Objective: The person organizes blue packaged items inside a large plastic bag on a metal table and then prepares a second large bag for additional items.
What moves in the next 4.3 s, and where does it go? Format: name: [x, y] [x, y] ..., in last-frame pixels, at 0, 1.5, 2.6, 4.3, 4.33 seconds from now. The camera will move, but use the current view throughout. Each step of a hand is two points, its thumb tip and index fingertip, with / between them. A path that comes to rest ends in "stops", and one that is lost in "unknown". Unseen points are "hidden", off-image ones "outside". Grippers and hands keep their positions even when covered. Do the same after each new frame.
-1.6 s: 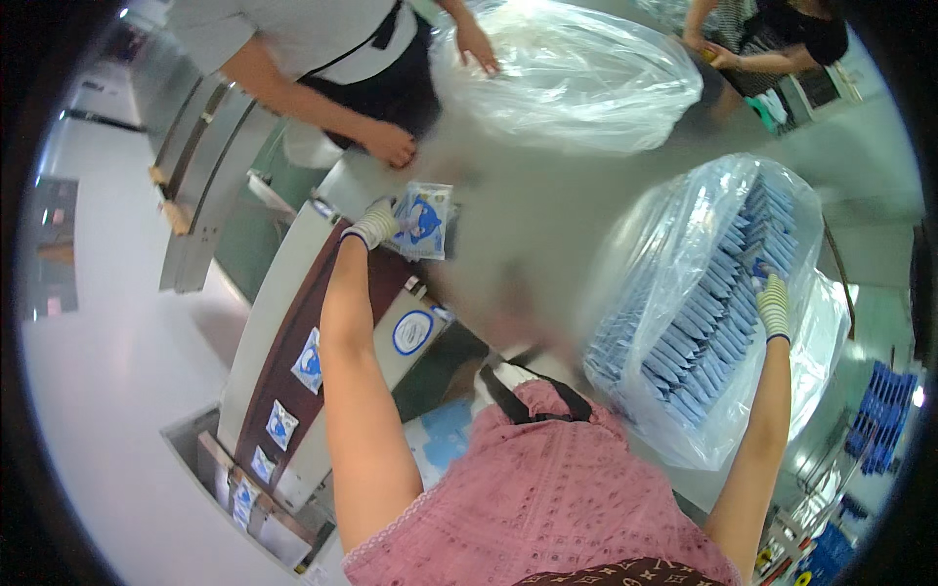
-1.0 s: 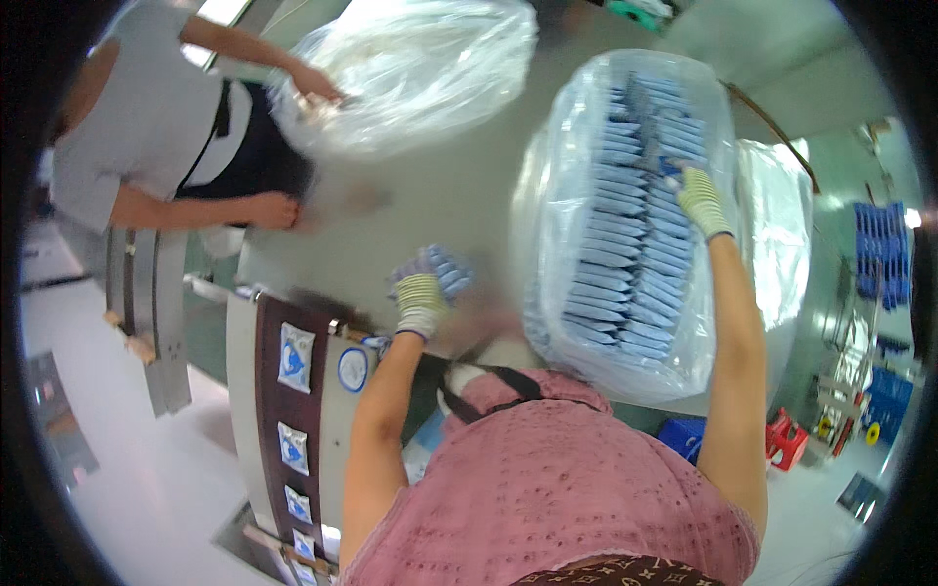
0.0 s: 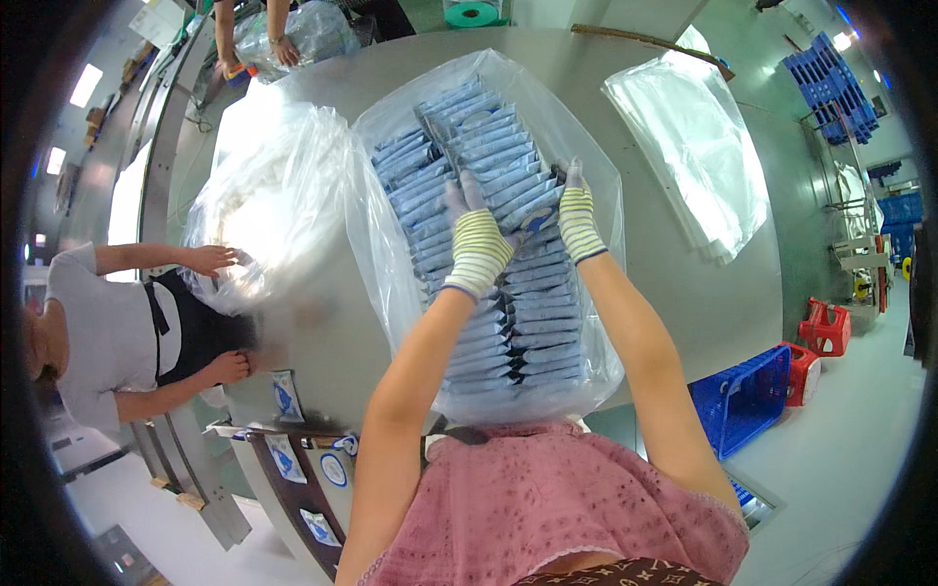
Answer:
bunch of blue and white packets: hidden [335, 532] [337, 376] hidden hidden
left hand: [529, 230]/[480, 167] [334, 536]/[320, 534] [344, 395]/[315, 371] [460, 369]/[454, 336] [445, 376]/[435, 345]
right hand: [577, 156]/[548, 164] [549, 192]/[519, 134] [542, 220]/[511, 152] [555, 272]/[545, 195] [557, 272]/[546, 194]

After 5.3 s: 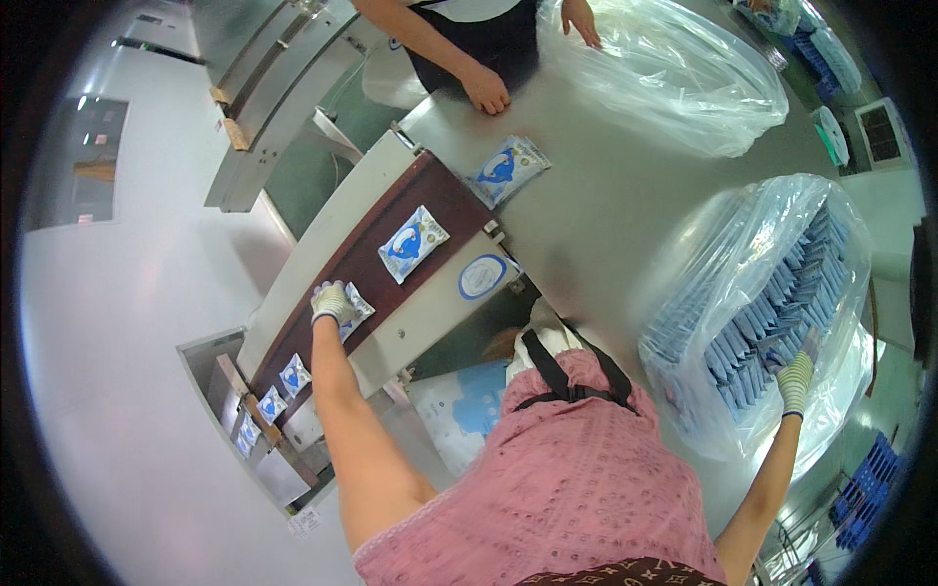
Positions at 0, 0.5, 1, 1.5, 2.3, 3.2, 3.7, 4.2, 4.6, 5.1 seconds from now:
bunch of blue and white packets: [352, 308] [459, 195] [514, 191] [619, 221] [755, 357] hidden hidden hidden hidden hidden
bunch of blue and white packets: hidden hidden hidden hidden hidden hidden hidden [356, 307] [460, 195] [540, 217]
left hand: [355, 313]/[343, 292] [461, 185]/[456, 168] [521, 200]/[512, 175] [630, 207]/[636, 208] [731, 382]/[775, 344] [675, 468]/[689, 457] [504, 273]/[505, 245] [362, 317]/[346, 294] [452, 199]/[446, 172] [527, 236]/[529, 180]
right hand: [779, 365]/[815, 327] [773, 370]/[811, 330] [769, 369]/[810, 330] [766, 363]/[807, 330] [777, 362]/[782, 348] [737, 390]/[782, 347] [744, 396]/[788, 353] [750, 398]/[793, 356] [745, 402]/[788, 361] [740, 410]/[785, 368]

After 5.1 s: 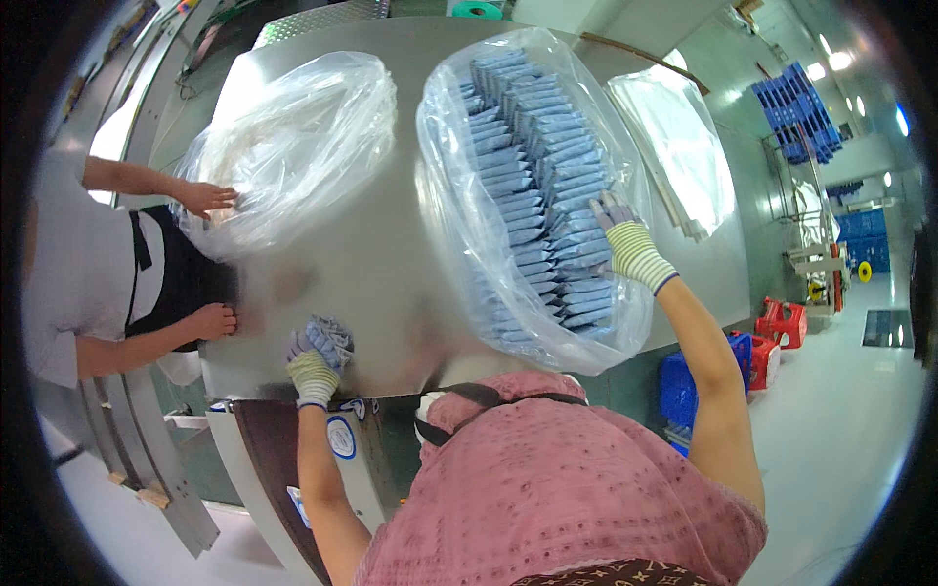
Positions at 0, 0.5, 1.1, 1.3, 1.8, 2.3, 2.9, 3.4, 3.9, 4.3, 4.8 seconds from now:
bunch of blue and white packets: [327, 343] [591, 245] [581, 278] [584, 276] hidden hidden hidden hidden hidden hidden hidden
bunch of blue and white packets: hidden hidden hidden hidden hidden hidden [322, 533] [288, 451] [297, 348] [360, 316] [525, 290]
left hand: [336, 363]/[294, 332] [608, 294]/[582, 224] [594, 310]/[612, 278] [591, 308]/[607, 280] [515, 360]/[509, 344] [492, 364]/[497, 338] [312, 521]/[301, 518] [300, 456]/[285, 445] [304, 355]/[291, 354] [388, 338]/[361, 308] [537, 323]/[519, 276]
right hand: [603, 269]/[595, 200] [596, 305]/[588, 262] [630, 363]/[625, 354] [624, 351]/[619, 337] [583, 317]/[575, 253] [583, 302]/[570, 259] [501, 309]/[471, 276] [486, 339]/[457, 313] [546, 330]/[538, 294] [532, 364]/[520, 331] [534, 380]/[518, 368]

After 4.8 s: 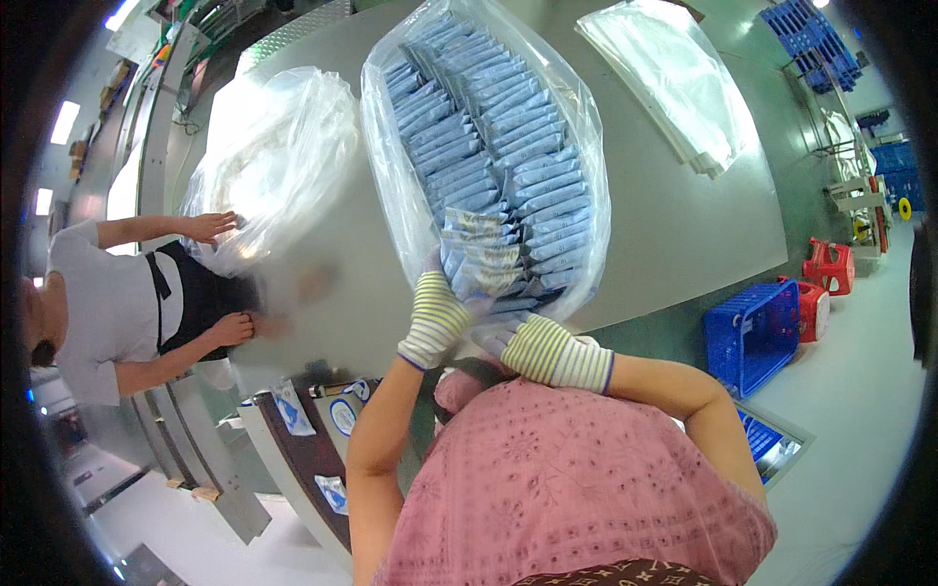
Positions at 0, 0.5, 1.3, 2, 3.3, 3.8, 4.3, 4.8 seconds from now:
bunch of blue and white packets: [481, 256] [485, 280] hidden hidden hidden hidden hidden hidden
bunch of blue and white packets: hidden hidden hidden hidden [320, 335] [295, 348] [337, 326] [463, 200]
left hand: [497, 291]/[475, 243] [500, 313]/[484, 253] [423, 301]/[425, 295] [313, 444]/[305, 441] [332, 339]/[317, 329] [306, 353]/[297, 349] [347, 320]/[333, 308] [490, 223]/[455, 175]
right hand: [501, 352]/[484, 339] [517, 306]/[500, 251] [505, 281]/[476, 255] [516, 292]/[482, 245] [528, 279]/[501, 242] [525, 277]/[497, 243] [521, 296]/[488, 246] [509, 291]/[491, 260]

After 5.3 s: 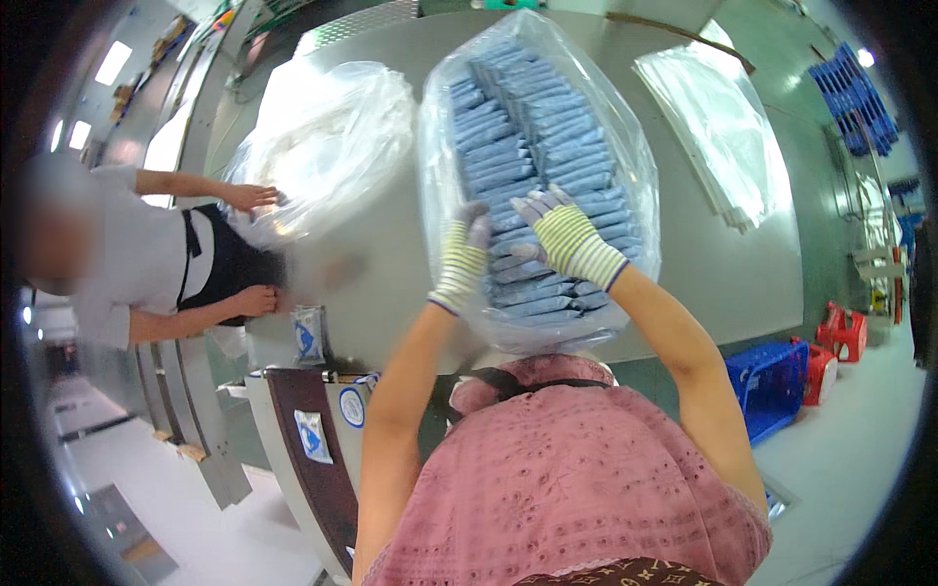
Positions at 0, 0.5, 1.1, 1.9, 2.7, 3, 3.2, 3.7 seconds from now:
bunch of blue and white packets: hidden hidden [334, 481] [330, 459] [350, 322] [369, 318] [354, 252] [509, 196]
left hand: [494, 222]/[493, 206] [453, 245]/[416, 217] [335, 484]/[328, 482] [331, 460]/[322, 449] [360, 331]/[338, 316] [390, 330]/[362, 298] [375, 264]/[368, 239] [526, 219]/[517, 159]
right hand: [520, 253]/[521, 205] [525, 276]/[518, 212] [546, 231]/[546, 195] [546, 230]/[541, 205] [546, 240]/[543, 211] [534, 252]/[532, 214] [526, 265]/[525, 217] [530, 254]/[533, 216]

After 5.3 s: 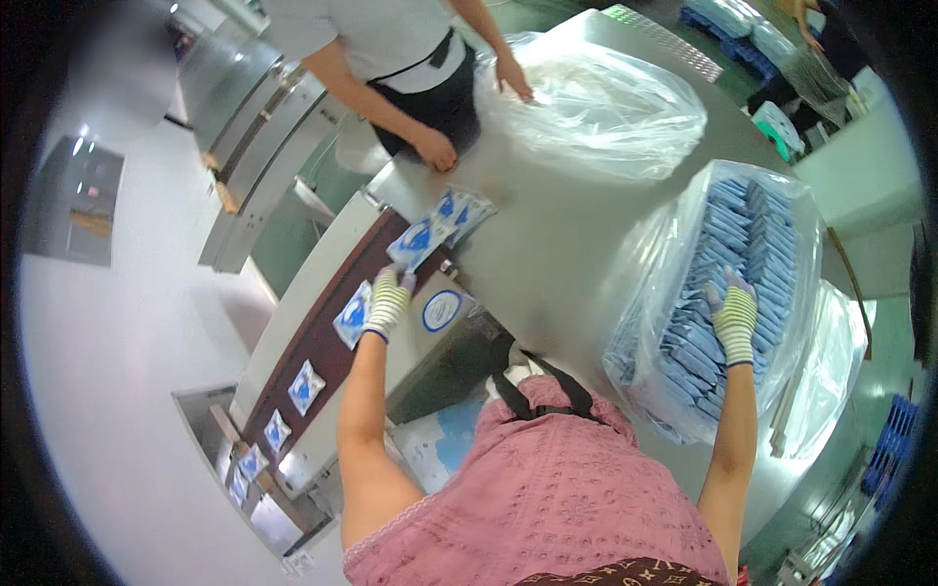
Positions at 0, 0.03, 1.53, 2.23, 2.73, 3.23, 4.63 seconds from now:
bunch of blue and white packets: hidden hidden [542, 285] [755, 226] [712, 246] [708, 249] hidden
left hand: [416, 278]/[412, 266] [401, 284]/[396, 272] [542, 304]/[548, 258] [743, 265]/[761, 205] [714, 223]/[710, 211] [720, 206]/[712, 195] [479, 234]/[469, 229]
right hand: [703, 290]/[727, 267] [705, 289]/[728, 268] [706, 296]/[729, 275] [695, 299]/[721, 274] [720, 251]/[741, 234] [715, 250]/[736, 235] [737, 254]/[745, 242]

